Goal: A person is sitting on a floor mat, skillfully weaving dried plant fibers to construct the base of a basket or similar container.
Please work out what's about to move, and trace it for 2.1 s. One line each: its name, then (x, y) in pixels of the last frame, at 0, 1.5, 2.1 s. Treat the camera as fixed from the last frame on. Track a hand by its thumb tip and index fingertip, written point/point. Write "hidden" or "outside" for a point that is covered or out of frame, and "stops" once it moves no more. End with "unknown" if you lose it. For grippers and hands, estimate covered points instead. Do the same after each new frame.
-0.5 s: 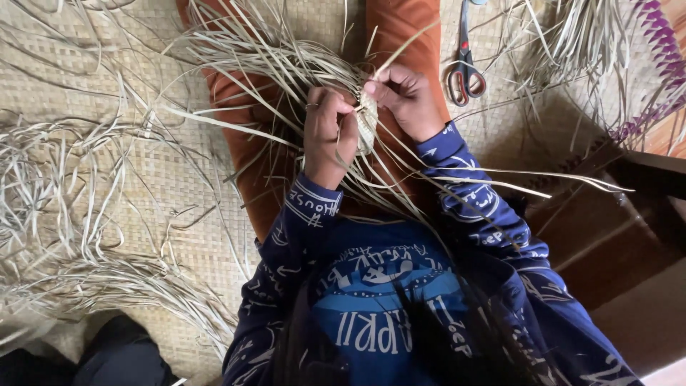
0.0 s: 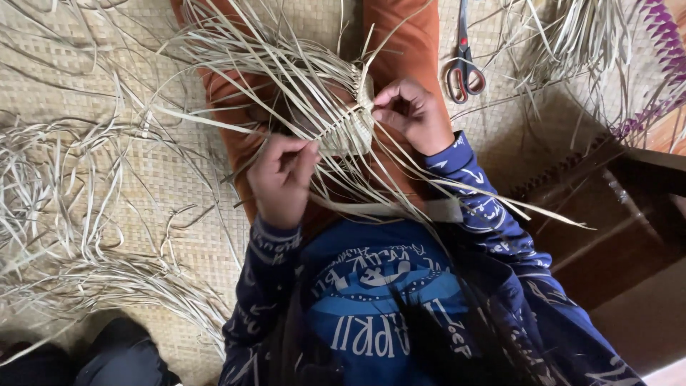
left hand: (313, 142)/(307, 149) (356, 115)/(347, 92) (358, 107)/(356, 93)
right hand: (376, 115)/(379, 105) (359, 113)/(366, 106) (361, 122)/(367, 101)

